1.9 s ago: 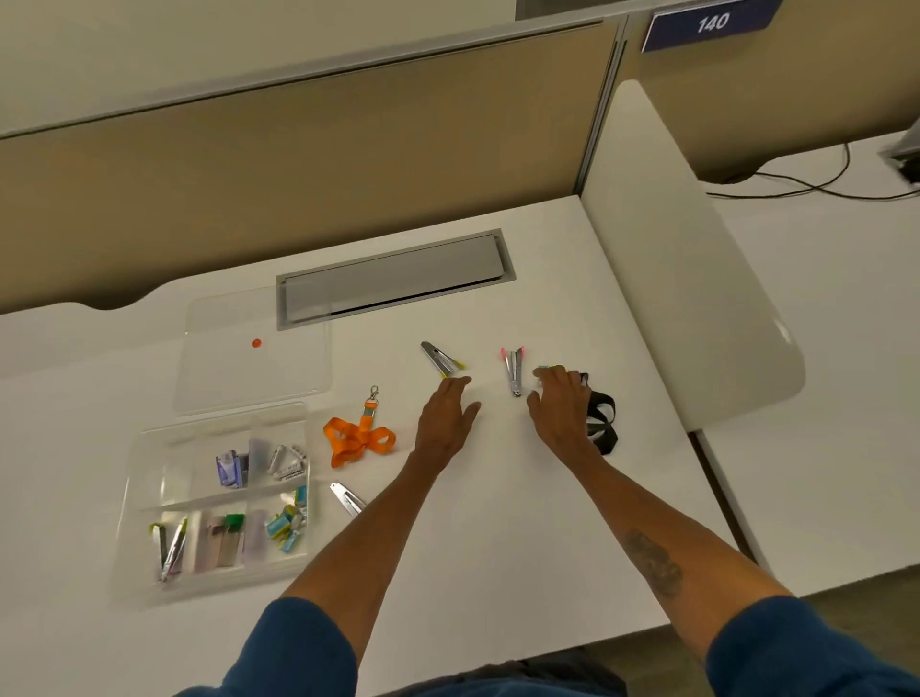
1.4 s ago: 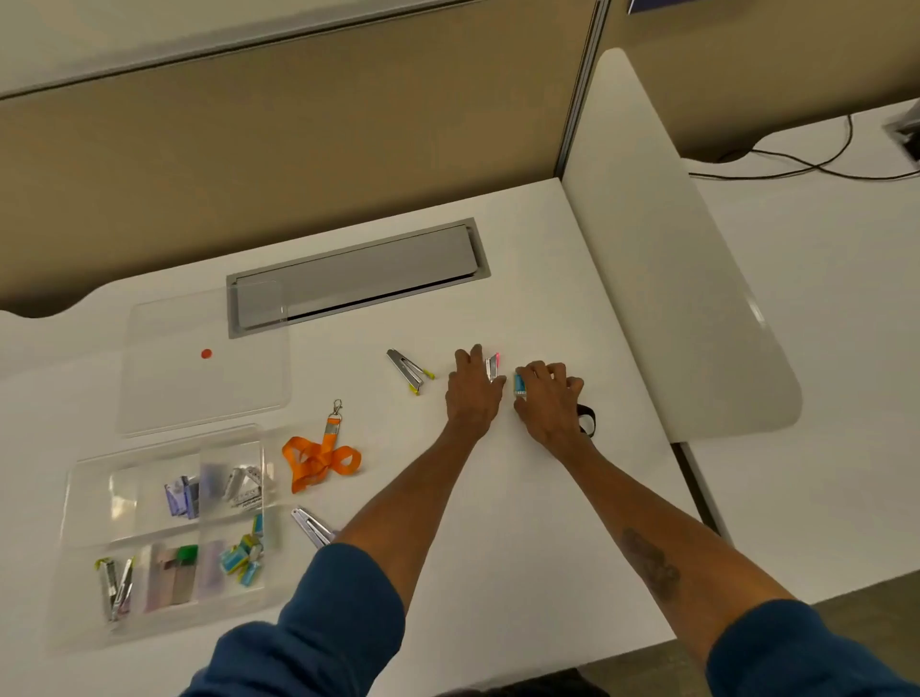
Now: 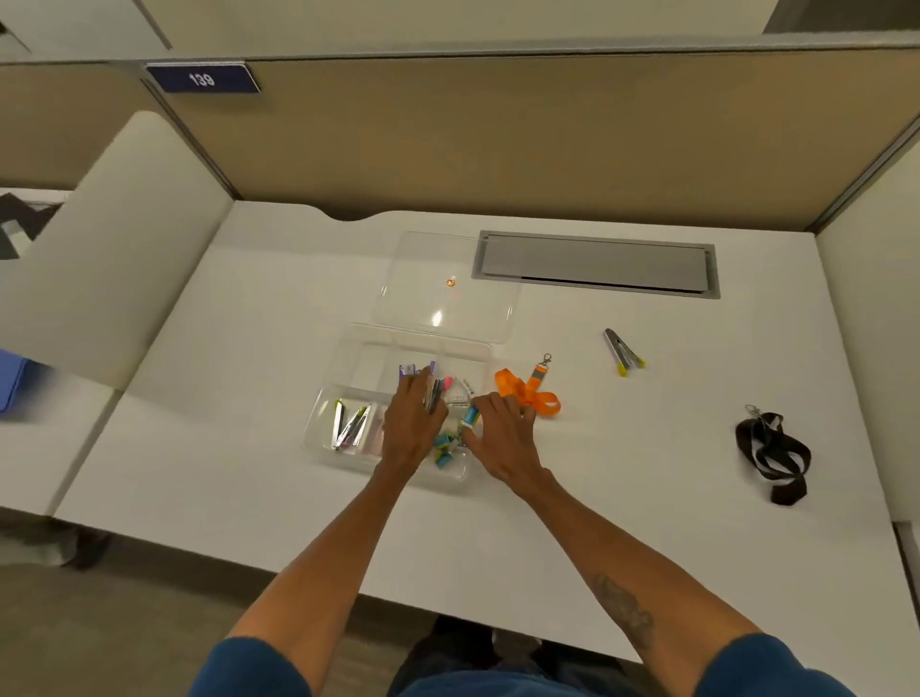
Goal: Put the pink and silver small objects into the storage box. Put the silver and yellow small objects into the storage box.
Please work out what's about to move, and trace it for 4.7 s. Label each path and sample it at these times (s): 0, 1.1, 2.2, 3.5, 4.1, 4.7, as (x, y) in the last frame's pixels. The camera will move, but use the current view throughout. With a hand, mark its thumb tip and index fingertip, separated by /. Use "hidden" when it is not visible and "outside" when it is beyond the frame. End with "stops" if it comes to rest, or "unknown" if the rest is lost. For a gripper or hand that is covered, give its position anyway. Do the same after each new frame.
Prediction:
pink and silver stapler: (438, 391) (353, 409) stops
yellow and silver stapler: (622, 351) (622, 351) (622, 351) (589, 347) (444, 355) (364, 372)
blue and silver stapler: (503, 451) (503, 451) hidden (523, 424) (374, 394) (357, 417)
left hand: (442, 398)/(431, 372) (348, 423)/(338, 411) (519, 442)/(514, 424) (539, 433)/(508, 405) (381, 407)/(362, 384) (359, 427)/(354, 405)
right hand: (466, 430)/(475, 409) (509, 452)/(517, 435) (551, 441)/(561, 431) (581, 357)/(583, 368) (439, 365)/(443, 370) (359, 388)/(367, 382)

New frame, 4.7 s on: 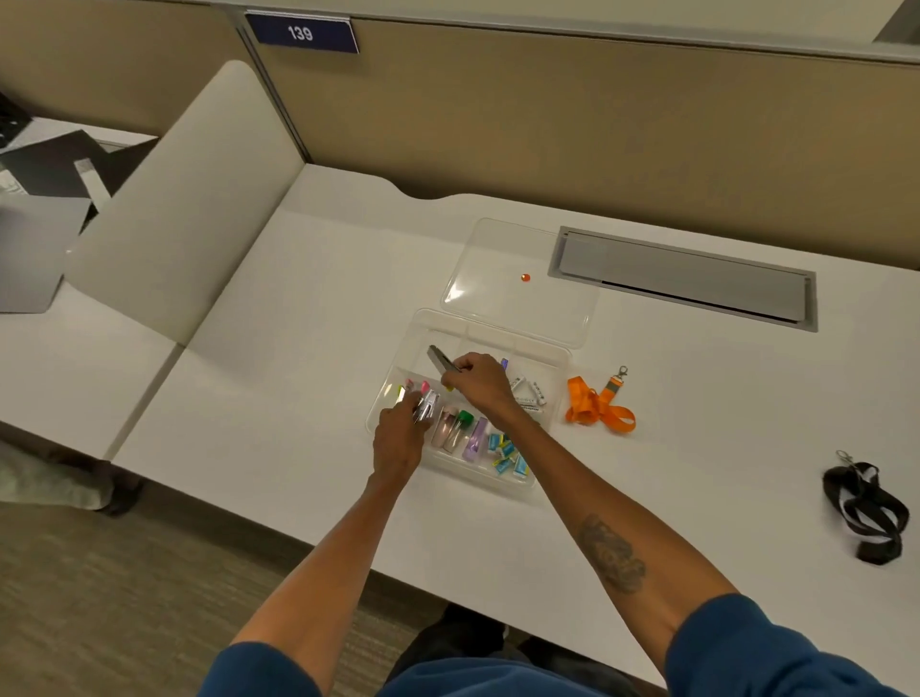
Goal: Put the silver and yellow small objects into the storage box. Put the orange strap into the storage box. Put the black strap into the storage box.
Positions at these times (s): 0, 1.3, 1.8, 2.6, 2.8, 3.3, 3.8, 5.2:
yellow and silver stapler: (444, 364) hidden (408, 409) stops
orange lanyard: (599, 407) (599, 407) (592, 402) (599, 407) (598, 411) (602, 393) (523, 332) (440, 358)
left hand: (430, 418)/(425, 395) (450, 393)/(450, 376) (591, 395)/(589, 370) (599, 418)/(583, 365) (591, 415)/(583, 372) (626, 394)/(615, 381) (540, 345)/(538, 319) (551, 372)/(555, 347)
right hand: (442, 381)/(448, 375) (481, 387)/(482, 374) (622, 405)/(630, 383) (618, 425)/(615, 367) (621, 411)/(612, 388) (622, 405)/(609, 390) (540, 331)/(533, 323) (562, 375)/(561, 356)

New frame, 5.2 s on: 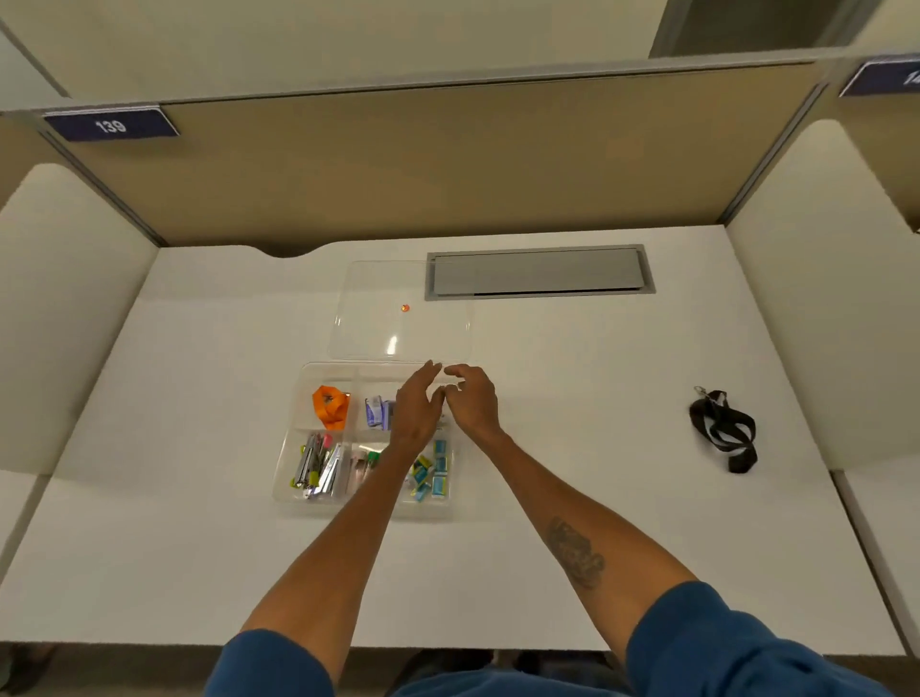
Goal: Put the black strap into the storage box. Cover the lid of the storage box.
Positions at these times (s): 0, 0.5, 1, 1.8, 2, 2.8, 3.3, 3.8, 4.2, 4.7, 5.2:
black lanyard: (724, 428) (724, 428) (746, 439) (606, 401) (550, 396) (369, 390) (334, 383) stops
left hand: (439, 389)/(438, 366) (553, 415)/(553, 384) (579, 426)/(583, 404) (566, 409)/(562, 402) (527, 375)/(560, 394) (376, 378)/(370, 372) (347, 391)/(332, 365) (362, 410)/(336, 388) (345, 390)/(343, 387) (349, 321)/(334, 309) (347, 315)/(335, 313)
right hand: (449, 390)/(444, 373) (616, 408)/(621, 386) (695, 440)/(719, 395) (607, 396)/(608, 377) (553, 392)/(553, 377) (418, 414)/(404, 386) (418, 414)/(413, 392) (430, 409)/(442, 376) (433, 401)/(444, 373) (459, 335)/(475, 312) (453, 325)/(471, 307)

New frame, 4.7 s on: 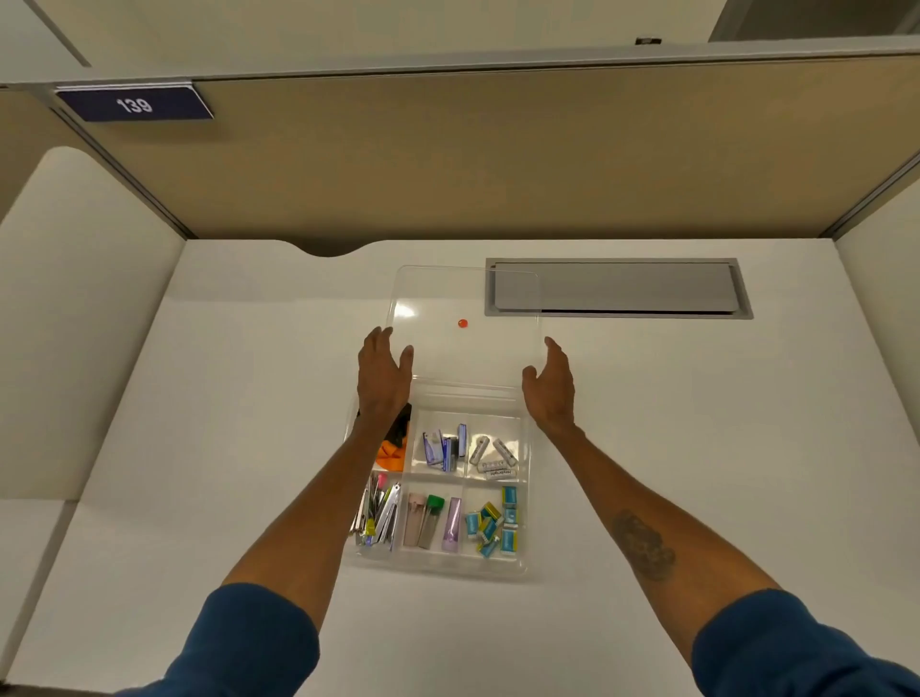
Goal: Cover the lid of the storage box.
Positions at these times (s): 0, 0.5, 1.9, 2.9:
clear plastic lid with red dot: (463, 325) (463, 326) (430, 438) (434, 472)
left hand: (407, 348)/(388, 331) (399, 334)/(383, 329) (320, 471)/(326, 444) (332, 498)/(329, 487)
right hand: (533, 368)/(550, 340) (519, 351)/(539, 329) (523, 479)/(528, 452) (528, 516)/(536, 489)

